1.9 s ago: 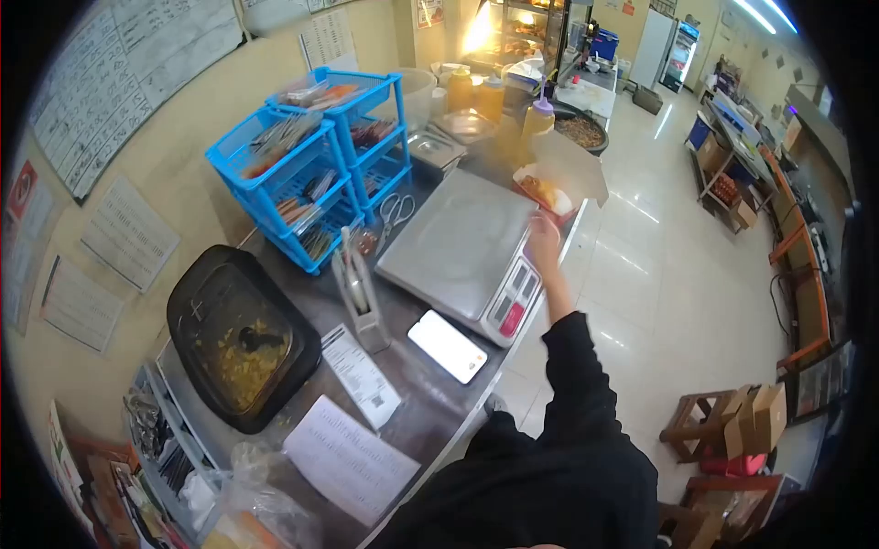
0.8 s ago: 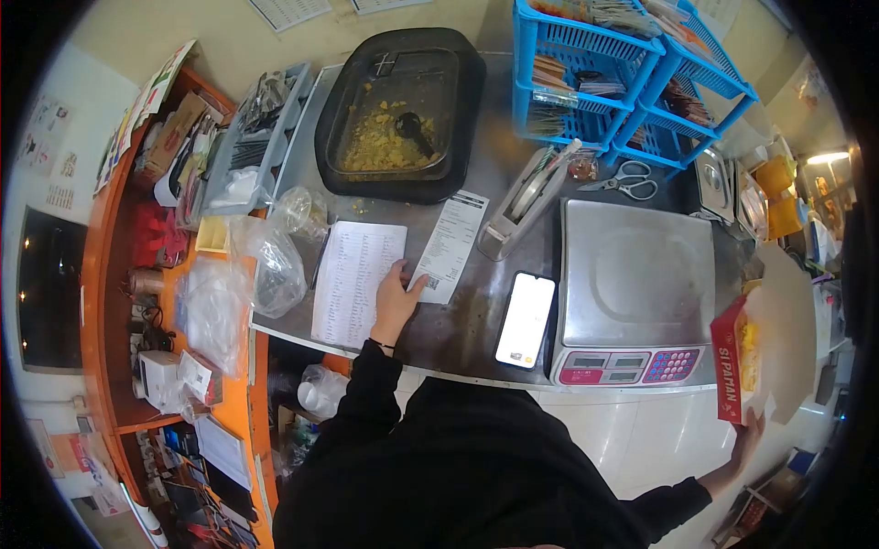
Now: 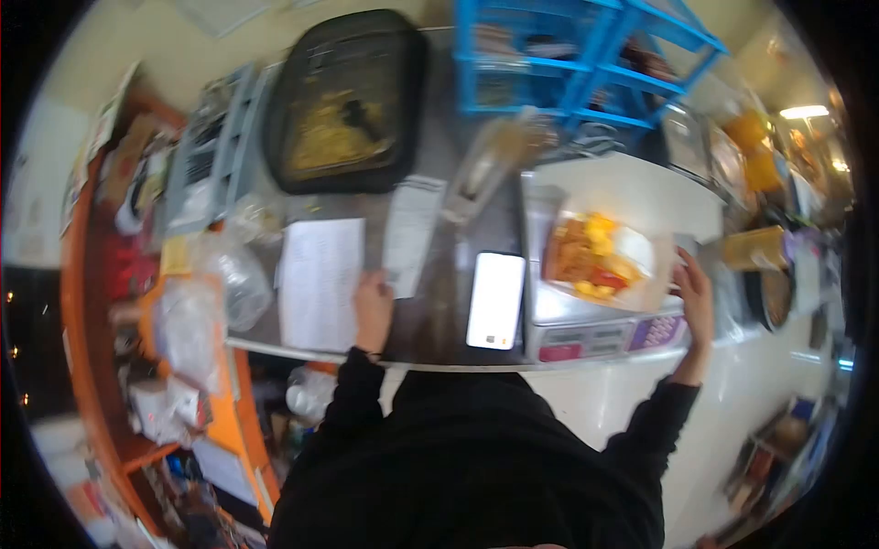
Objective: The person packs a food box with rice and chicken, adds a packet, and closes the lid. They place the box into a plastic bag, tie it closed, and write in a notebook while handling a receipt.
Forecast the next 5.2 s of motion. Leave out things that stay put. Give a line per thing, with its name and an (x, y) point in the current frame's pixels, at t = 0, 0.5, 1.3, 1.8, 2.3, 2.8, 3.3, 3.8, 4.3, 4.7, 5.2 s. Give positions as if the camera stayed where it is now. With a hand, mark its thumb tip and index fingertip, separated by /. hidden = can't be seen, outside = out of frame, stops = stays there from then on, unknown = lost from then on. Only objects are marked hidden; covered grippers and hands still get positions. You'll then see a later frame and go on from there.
red and white cardboard food box: (607, 255) (607, 255) (622, 252) (625, 249) (641, 253) (640, 268) (648, 275) (625, 254) (630, 264) stops
green sauce packet: hidden hidden hidden hidden (761, 64) (657, 293) (655, 294) (655, 294) (655, 294) hidden hidden
red sauce packet: (608, 281) (619, 286) (628, 279) (628, 279) (628, 279) (628, 279) (628, 279) (628, 279) (628, 279) hidden hidden
left hand: (384, 287)/(384, 274) (513, 275)/(510, 253) (564, 251)/(540, 226) (562, 253)/(533, 230) (569, 252)/(549, 227) (559, 259)/(544, 238) (637, 193)/(625, 180) (602, 275)/(558, 214) (612, 242)/(557, 200) (608, 255)/(558, 221) (622, 320)/(631, 261)
right hand: (676, 267)/(674, 250) (652, 290)/(653, 282) (698, 70)/(695, 67) (677, 68)/(676, 72) (776, 72)/(774, 60) (665, 288)/(649, 273) (728, 214)/(734, 181) (649, 284)/(673, 236) (703, 244)/(682, 232) (675, 271)/(667, 242) (649, 311)/(648, 271)

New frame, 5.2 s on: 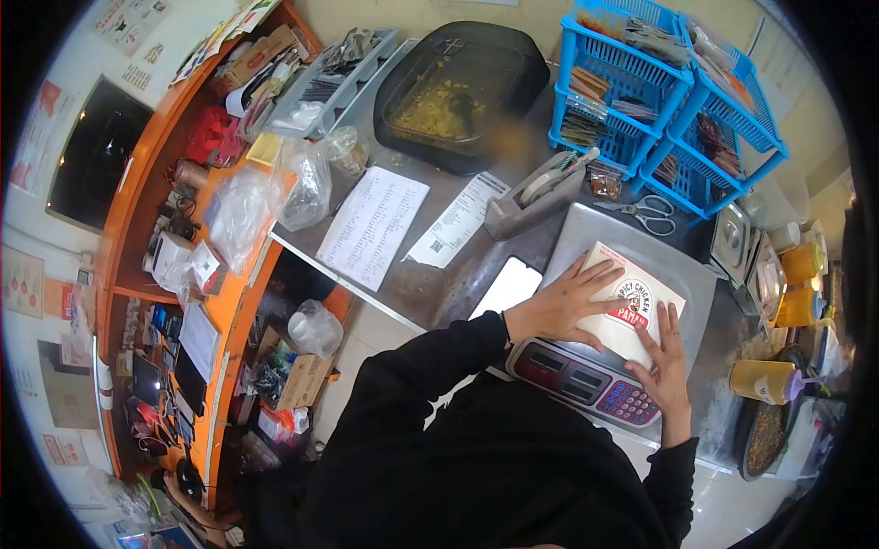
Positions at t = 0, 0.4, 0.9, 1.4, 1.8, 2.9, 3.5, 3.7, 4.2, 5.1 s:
red and white cardboard food box: (630, 305) (629, 302) (631, 295) (623, 290) (625, 291) (634, 291) (609, 289) stops
clear plastic carrier bag: (305, 185) (305, 185) (305, 185) (305, 185) (305, 185) (305, 185) (329, 185) (305, 195) (296, 202) (306, 207)
left hand: (598, 353)/(627, 302) (597, 338)/(617, 306) (605, 328)/(620, 307) (602, 327)/(615, 308) (602, 328)/(616, 308) (604, 333)/(618, 305) (289, 205)/(269, 211) (264, 213)/(250, 202) (259, 213)/(253, 195) (272, 199)/(268, 190)
right hand: (628, 362)/(640, 321) (636, 356)/(638, 328) (530, 253)/(530, 236) (496, 206)/(490, 212) (484, 244)/(489, 247) (628, 342)/(640, 314) (269, 209)/(259, 202) (295, 193)/(292, 180) (294, 120)/(294, 114) (296, 221)/(290, 209)

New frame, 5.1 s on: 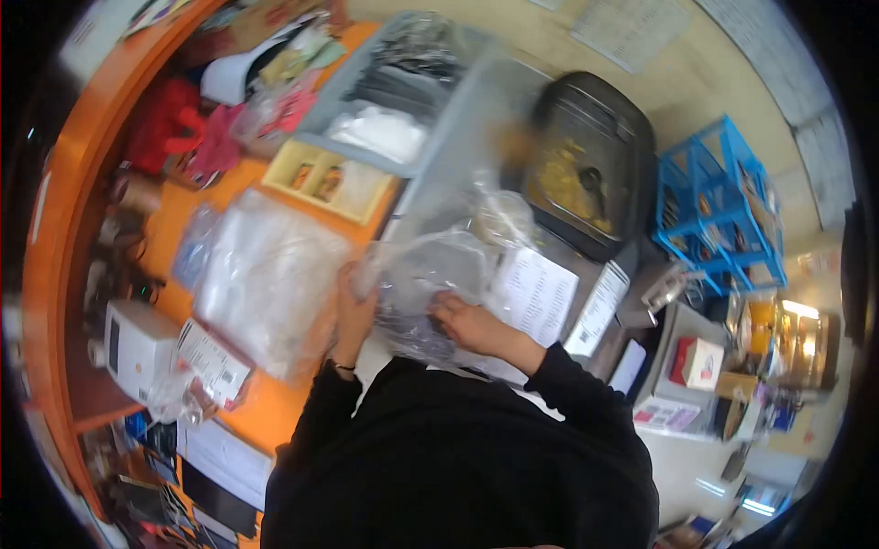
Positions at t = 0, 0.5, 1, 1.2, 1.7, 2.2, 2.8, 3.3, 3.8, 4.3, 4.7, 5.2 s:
red and white cardboard food box: (696, 364) (696, 361) (589, 365) (408, 350) (430, 289) (417, 280) (417, 280) (417, 280) (423, 287) (430, 342) (429, 329) (440, 317)
clear plastic carrier bag: (423, 291) (422, 294) (425, 296) (445, 277) (408, 270) (415, 286) (422, 300) (407, 296) (418, 282) (416, 303) (411, 292) (418, 285)
thin black straw: hidden hidden hidden hidden hidden hidden hidden (402, 306) (436, 320) (436, 320) hidden hidden
left hand: (377, 285)/(355, 264) (392, 283)/(368, 264) (377, 298)/(380, 292) (380, 304)/(385, 299) (345, 311)/(346, 298) (365, 317)/(352, 313) (376, 313)/(368, 314) (345, 311)/(347, 297) (342, 303)/(346, 296) (407, 363)/(393, 297) (428, 320)/(415, 288) (440, 315)/(437, 286)
right hand: (456, 332)/(442, 315) (697, 389)/(707, 337) (618, 401)/(632, 322) (460, 386)/(426, 307) (433, 321)/(382, 274) (389, 93)/(389, 89) (399, 75)/(402, 76) (438, 282)/(429, 270) (492, 257)/(490, 261) (460, 302)/(489, 273) (425, 346)/(424, 294) (452, 314)/(440, 277)

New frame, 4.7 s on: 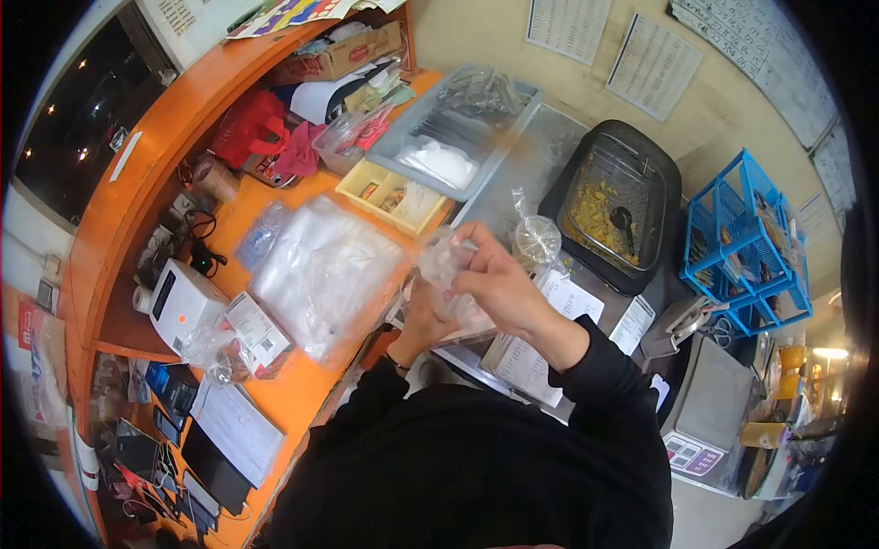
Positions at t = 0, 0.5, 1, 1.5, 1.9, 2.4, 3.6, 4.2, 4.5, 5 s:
clear plastic carrier bag: (449, 281) (457, 291) (467, 285) (456, 310) (465, 297) (462, 318) (429, 300) (429, 303) (427, 305) (439, 313)
left hand: (461, 311)/(454, 284) (472, 313)/(473, 287) (480, 311)/(471, 279) (466, 318)/(463, 300) (455, 307)/(453, 306) (447, 308)/(448, 305) (427, 294)/(437, 293) (429, 295)/(439, 294) (431, 300)/(435, 290) (444, 304)/(447, 287)
right hand: (451, 283)/(456, 242) (483, 312)/(476, 278) (499, 278)/(484, 254) (480, 304)/(467, 299) (443, 223)/(451, 226) (436, 203)/(434, 200) (460, 308)/(448, 304) (454, 310)/(443, 307) (450, 319)/(442, 314) (467, 299)/(464, 293)

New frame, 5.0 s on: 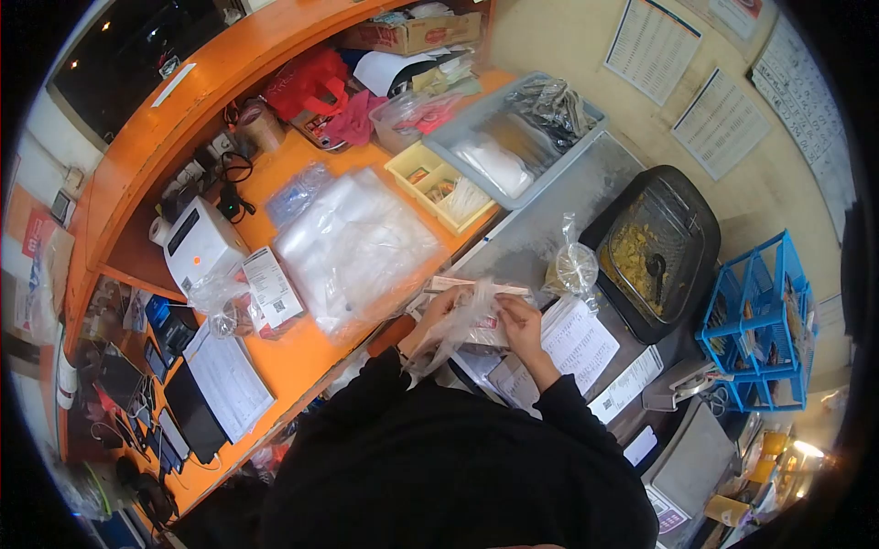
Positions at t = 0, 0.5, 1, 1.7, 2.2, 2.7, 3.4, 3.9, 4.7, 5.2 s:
red and white cardboard food box: (478, 313) (478, 313) (478, 313) (478, 313) (478, 313) (478, 313) (478, 313) (478, 313) (486, 324) (510, 310)
clear plastic carrier bag: (464, 318) (463, 320) (462, 318) (470, 305) (470, 295) (471, 293) (468, 331) (488, 310) (490, 301) (508, 297)
left hand: (472, 311)/(478, 294) (476, 315)/(482, 303) (470, 312)/(476, 298) (475, 312)/(480, 303) (470, 307)/(468, 298) (469, 307)/(469, 298) (478, 324)/(487, 302) (473, 321)/(474, 298) (480, 283)/(478, 272) (542, 245)/(544, 225)
right hand: (495, 311)/(494, 304) (501, 304)/(499, 298) (484, 305)/(483, 303) (490, 333)/(492, 324) (484, 321)/(471, 313) (486, 320)/(471, 312) (496, 313)/(496, 309) (506, 313)/(508, 284) (506, 289)/(502, 273) (592, 306)/(608, 300)

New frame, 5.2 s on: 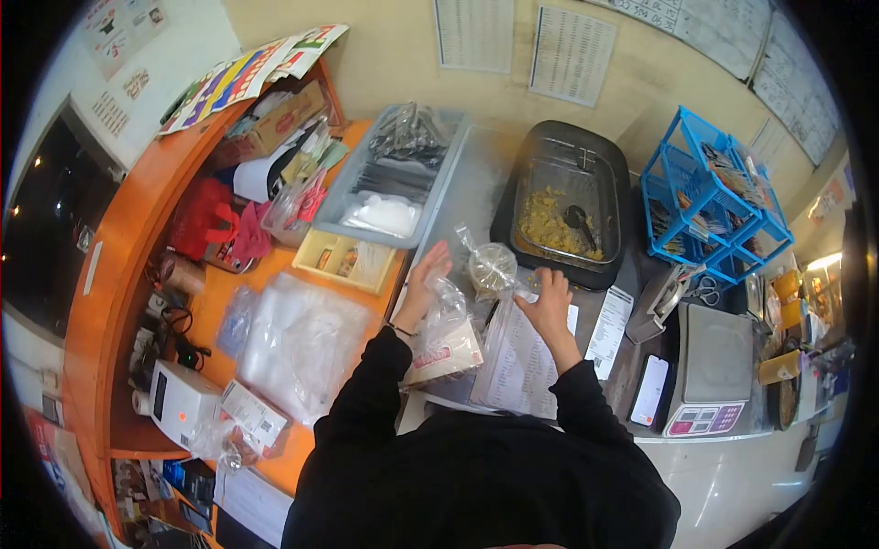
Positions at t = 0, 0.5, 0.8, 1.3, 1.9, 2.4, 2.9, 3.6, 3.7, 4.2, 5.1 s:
red and white cardboard food box: (441, 350) (441, 350) (441, 337) (448, 339) (451, 324) (448, 323) (438, 336) (436, 336) (437, 336) (435, 335) (428, 337)
clear plastic carrier bag: (442, 327) (454, 298) (447, 307) (453, 298) (462, 303) (455, 305) (449, 308) (440, 301) (440, 301) (437, 302) (432, 307)
left hand: (446, 266)/(442, 248) (465, 258)/(465, 249) (455, 261)/(446, 247) (446, 256)/(447, 257) (487, 243)/(488, 245) (469, 262)/(472, 262) (448, 258)/(453, 247) (448, 255)/(455, 249) (450, 254)/(457, 247) (441, 254)/(448, 250) (440, 241)/(441, 235)
right hand: (522, 293)/(533, 279) (499, 248)/(502, 253) (456, 259)/(452, 251) (443, 231)/(436, 220) (333, 251)/(333, 249) (342, 262)/(342, 262) (377, 207)/(375, 207) (435, 232)/(431, 222) (426, 233)/(420, 228) (450, 276)/(449, 269) (446, 267)/(442, 259)

